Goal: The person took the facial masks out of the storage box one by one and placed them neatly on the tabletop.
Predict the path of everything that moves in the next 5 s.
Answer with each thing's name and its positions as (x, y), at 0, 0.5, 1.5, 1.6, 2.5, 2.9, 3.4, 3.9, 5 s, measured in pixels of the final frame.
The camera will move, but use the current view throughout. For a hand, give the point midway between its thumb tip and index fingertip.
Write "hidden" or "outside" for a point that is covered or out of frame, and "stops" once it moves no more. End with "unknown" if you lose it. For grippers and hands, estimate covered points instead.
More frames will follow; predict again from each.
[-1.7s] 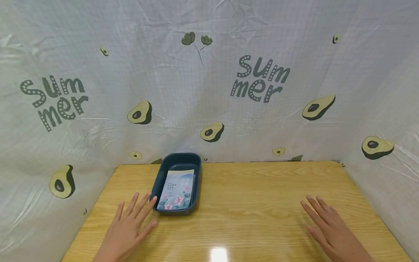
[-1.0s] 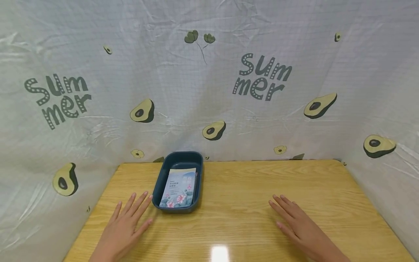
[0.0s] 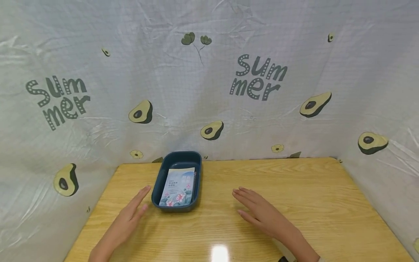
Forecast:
blue floral facial mask packet: (178, 188) (178, 188) (178, 188) (178, 188) (179, 187) (178, 187) (177, 187) (174, 184) (172, 182)
left hand: (147, 194) (149, 190) (154, 185) stops
right hand: (232, 202) (212, 194) (178, 171) (177, 169) (174, 172) stops

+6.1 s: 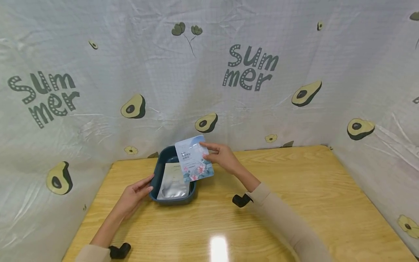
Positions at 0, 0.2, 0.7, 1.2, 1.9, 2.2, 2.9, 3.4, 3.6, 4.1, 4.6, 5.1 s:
blue floral facial mask packet: (194, 159) (204, 157) (226, 157) (231, 159) (220, 167) stops
right hand: (199, 150) (208, 148) (230, 148) (237, 151) (227, 157) (227, 160) (226, 161) (223, 151) (219, 150) (193, 150) (175, 154) (171, 162)

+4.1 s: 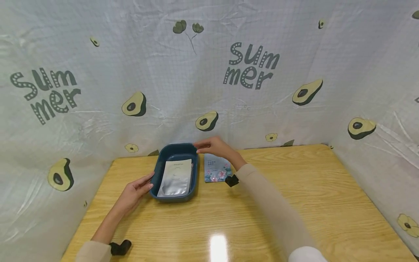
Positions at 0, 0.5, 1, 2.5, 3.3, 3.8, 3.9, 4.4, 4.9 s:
cream and silver facial mask packet: (176, 178) (176, 178) (176, 177) (168, 173) (165, 172) (166, 173) (169, 173) (177, 166) (189, 157)
right hand: (193, 149) (176, 152) (171, 161) (174, 159) (171, 169) (173, 169) (175, 168) (185, 162) (198, 153)

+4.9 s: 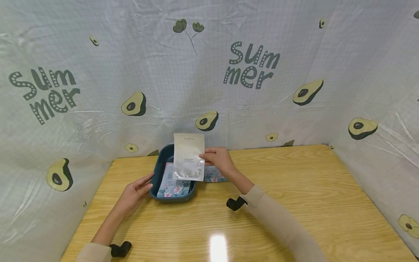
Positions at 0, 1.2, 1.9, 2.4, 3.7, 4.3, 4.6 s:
cream and silver facial mask packet: (189, 157) (236, 158) (248, 162) (246, 165) stops
right hand: (198, 153) (244, 154) (256, 158) (254, 161) (255, 162) (247, 156) (232, 152)

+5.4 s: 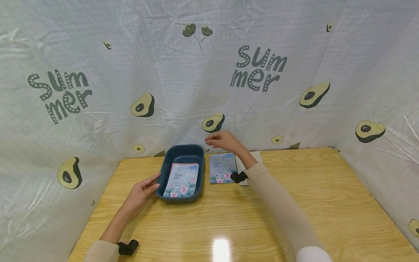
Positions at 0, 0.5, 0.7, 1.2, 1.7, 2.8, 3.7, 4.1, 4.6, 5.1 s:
blue floral facial mask packet: (182, 180) (182, 180) (182, 180) (182, 180) (181, 182) (179, 179) (179, 178) (177, 179) (177, 176) (185, 163)
right hand: (203, 141) (187, 143) (184, 154) (182, 163) (179, 166) (181, 160) (187, 163) (182, 168) (183, 169) (190, 156)

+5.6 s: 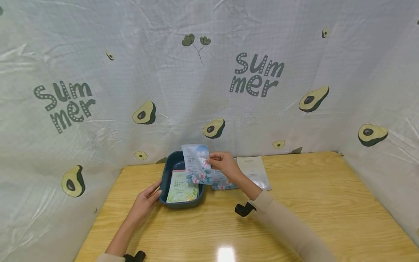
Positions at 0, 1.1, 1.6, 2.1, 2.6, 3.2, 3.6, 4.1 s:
blue floral facial mask packet: (197, 164) (239, 163) (259, 164) (272, 167) (279, 168) (286, 169) stops
right hand: (203, 159) (245, 154) (266, 156) (278, 158) (287, 159) (292, 160) (292, 164) (293, 164)

